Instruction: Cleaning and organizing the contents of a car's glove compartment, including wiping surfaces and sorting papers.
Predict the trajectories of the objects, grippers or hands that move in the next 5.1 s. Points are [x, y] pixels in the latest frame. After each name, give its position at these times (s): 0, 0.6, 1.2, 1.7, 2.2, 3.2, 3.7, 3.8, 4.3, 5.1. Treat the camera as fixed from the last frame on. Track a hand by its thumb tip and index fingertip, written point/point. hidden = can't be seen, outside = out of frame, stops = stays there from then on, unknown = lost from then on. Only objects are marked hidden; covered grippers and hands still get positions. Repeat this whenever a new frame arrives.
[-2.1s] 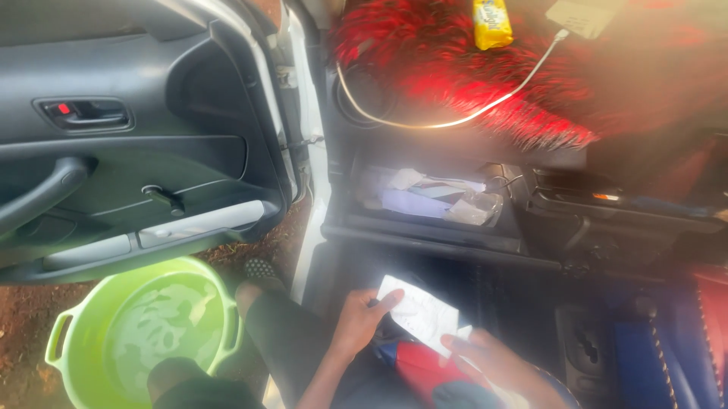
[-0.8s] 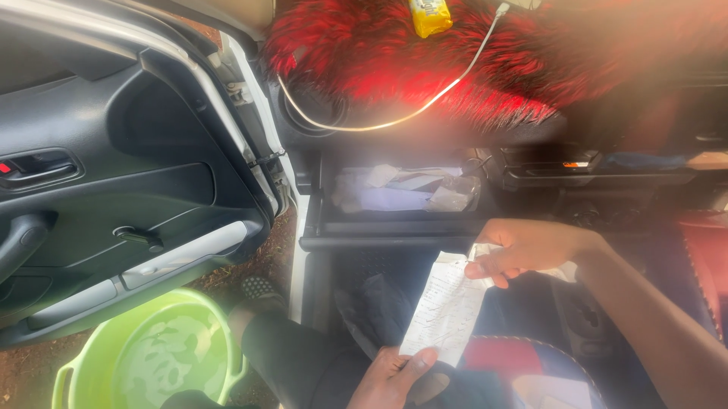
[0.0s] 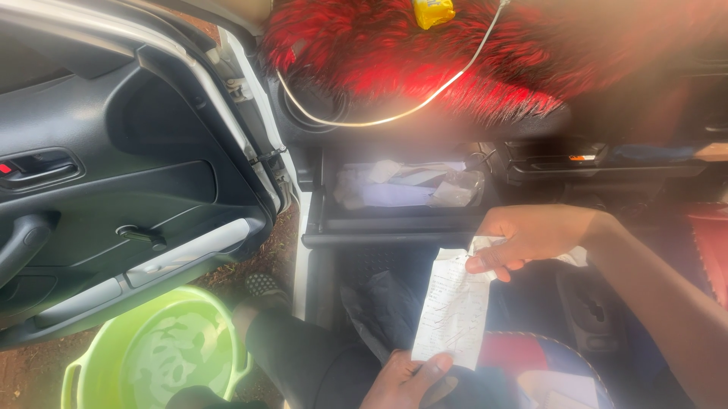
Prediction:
white paper receipts: [454, 309] [452, 306] [450, 304] [445, 302] [434, 293] [394, 280] [423, 292] [423, 292] [437, 307] [454, 305]
small dark bag: [439, 387] [441, 385] [443, 384] [441, 384] [438, 380] [423, 369] [415, 364] stops
left hand: [449, 352]/[469, 375] [445, 346]/[464, 350] [445, 344]/[459, 380] [439, 341]/[452, 369] [427, 331]/[453, 367] [311, 282]/[359, 264] [425, 302]/[433, 291] [427, 300]/[434, 301] [410, 289]/[420, 317] [444, 334]/[440, 355]
right hand: [466, 270]/[512, 276] [464, 267]/[509, 274] [462, 263]/[507, 275] [457, 261]/[496, 273] [465, 237]/[477, 262] [447, 281]/[448, 292] [438, 300]/[441, 310] [439, 300]/[441, 307] [445, 290]/[443, 292] [466, 273]/[468, 269]

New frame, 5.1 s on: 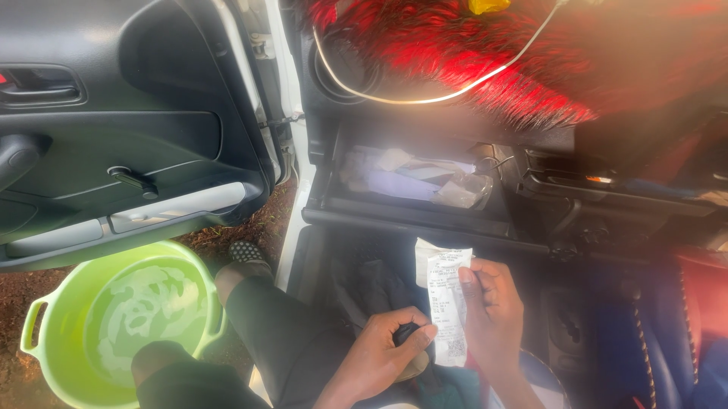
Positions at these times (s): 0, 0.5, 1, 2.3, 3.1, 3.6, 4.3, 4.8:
white paper receipts: [448, 301] [452, 302] [443, 287] [430, 291] stops
small dark bag: [412, 354] [407, 346] [419, 330] [402, 353] [401, 367] stops
left hand: [435, 328]/[428, 348] [410, 298]/[416, 301] [427, 296]/[420, 313] [397, 307]/[399, 338] [400, 320]/[403, 352] [399, 321]/[399, 354] [400, 322]/[413, 346] [398, 319]/[415, 341]
right hand: [465, 272]/[466, 269] [466, 273]/[461, 272] [455, 270]/[456, 264] [451, 274]/[465, 259] [454, 273]/[472, 256] [455, 273]/[472, 257] stops

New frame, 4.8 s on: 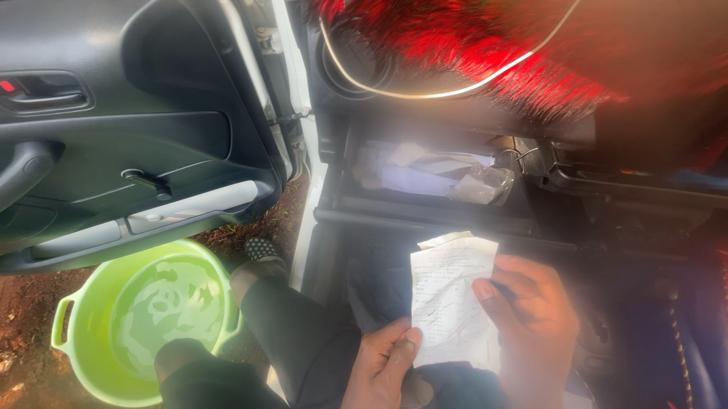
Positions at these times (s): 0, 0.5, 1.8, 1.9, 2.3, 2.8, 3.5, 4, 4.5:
small dark bag: [417, 390] [415, 392] [413, 311] [401, 301] [395, 294] [401, 295] [394, 293] [395, 294] [400, 313]
crumpled white tissue wad: hidden hidden hidden hidden hidden [421, 164] [417, 170] [441, 166] [441, 201]
yellow soap packet: hidden hidden hidden hidden hidden hidden hidden [410, 172] [414, 222]
left hand: [416, 330]/[433, 352] [418, 327]/[450, 320] [407, 300]/[416, 290] [368, 281]/[375, 276] [371, 279]/[371, 271] [378, 279]/[380, 272] [375, 278]/[378, 271] [374, 277]/[379, 273] [387, 258]/[399, 258]

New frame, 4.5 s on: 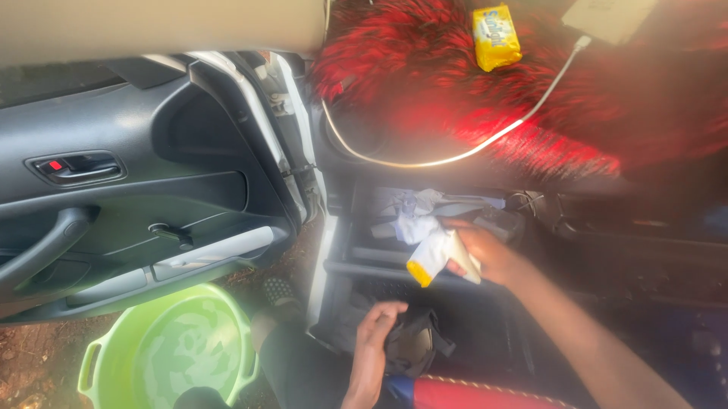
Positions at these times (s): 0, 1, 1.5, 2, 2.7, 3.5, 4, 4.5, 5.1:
small dark bag: [409, 341] [409, 341] [409, 341] [409, 341] [409, 341] [409, 341] [421, 351] [415, 352] [396, 321]
crumpled white tissue wad: [446, 251] [472, 331] [494, 287] [499, 283] [471, 355] [471, 355] [519, 320] [558, 71] [438, 208]
yellow soap packet: [420, 273] [411, 357] [400, 327] [410, 310] [422, 328] [430, 329] [464, 279] outside outside
left hand: [393, 311]/[406, 311] [391, 358]/[422, 331] [412, 341]/[418, 322] [395, 328]/[401, 318] [409, 347]/[414, 322] [415, 351]/[421, 326] [434, 367]/[415, 309] [404, 339]/[415, 318] [371, 300]/[383, 295]
right hand: [437, 237]/[432, 245] [473, 320]/[486, 323] [515, 246]/[514, 259] [493, 298]/[464, 302] [436, 359]/[413, 306] [440, 359]/[426, 321] [489, 294]/[476, 272] [528, 24]/[534, 1] [449, 214]/[413, 206]

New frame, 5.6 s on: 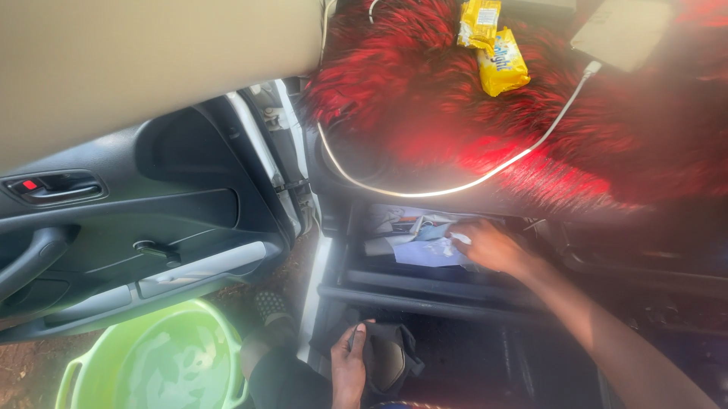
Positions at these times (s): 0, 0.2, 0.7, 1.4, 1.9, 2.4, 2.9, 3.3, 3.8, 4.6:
small dark bag: [389, 357] [390, 355] [387, 360] [382, 360] [405, 357] [384, 359] [382, 349] [380, 351] [376, 357] [376, 359]
crumpled white tissue wad: [457, 241] [470, 257] [469, 247] [395, 379] hidden hidden hidden hidden hidden hidden
crumpled white paper scrap: [386, 217] [386, 217] [386, 217] [386, 217] [386, 217] [386, 217] [386, 217] [377, 219] [404, 222] [383, 218]
left hand: [360, 325]/[376, 323] [360, 326]/[376, 324] [358, 327]/[374, 324] [360, 330]/[362, 356] [387, 339]/[399, 341] [352, 325]/[356, 323] [354, 321]/[365, 336] [350, 325]/[355, 321] stops
right hand: [455, 239]/[447, 239] [484, 255]/[475, 254] [476, 234]/[467, 219] [383, 358]/[389, 366] [366, 398]/[360, 382] [403, 237]/[385, 240] [452, 260]/[433, 238] [372, 232]/[386, 227] [413, 233]/[415, 223] [394, 213]/[386, 215]

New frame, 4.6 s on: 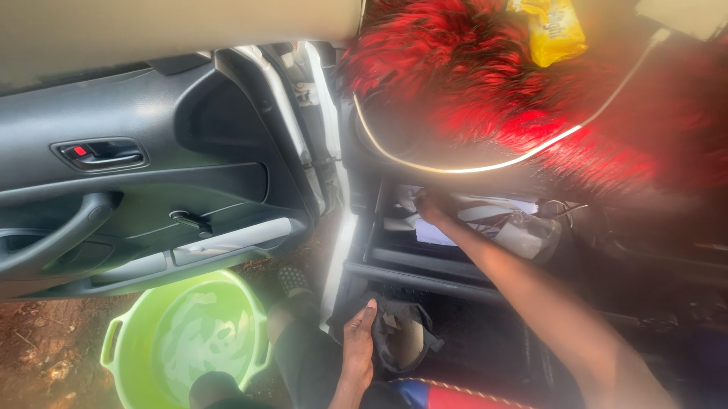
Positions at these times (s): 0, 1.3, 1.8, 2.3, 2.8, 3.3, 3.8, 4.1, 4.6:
crumpled white paper scrap: [409, 200] hidden [398, 331] [398, 331] hidden hidden hidden hidden hidden
light blue face mask: [480, 212] [480, 212] [480, 212] [497, 219] [421, 334] [403, 349] hidden hidden hidden
folded pale lavender paper: [438, 233] [438, 233] [438, 233] [438, 233] [438, 233] [438, 233] [447, 230] [462, 231] [387, 348]
left hand: [374, 302]/[384, 300] [380, 313]/[403, 318] [377, 305]/[378, 302] [375, 307]/[376, 304] [366, 311]/[376, 307] [368, 311]/[381, 310] [376, 309]/[377, 306] [379, 311]/[372, 298] [390, 327]/[400, 311]
right hand: [422, 195]/[413, 197] [391, 341]/[394, 338] [481, 216]/[461, 216] [496, 219]/[511, 199] [425, 340]/[417, 327] [422, 324]/[410, 326] [444, 231]/[437, 220] [473, 233]/[473, 233] [422, 376]/[407, 367]

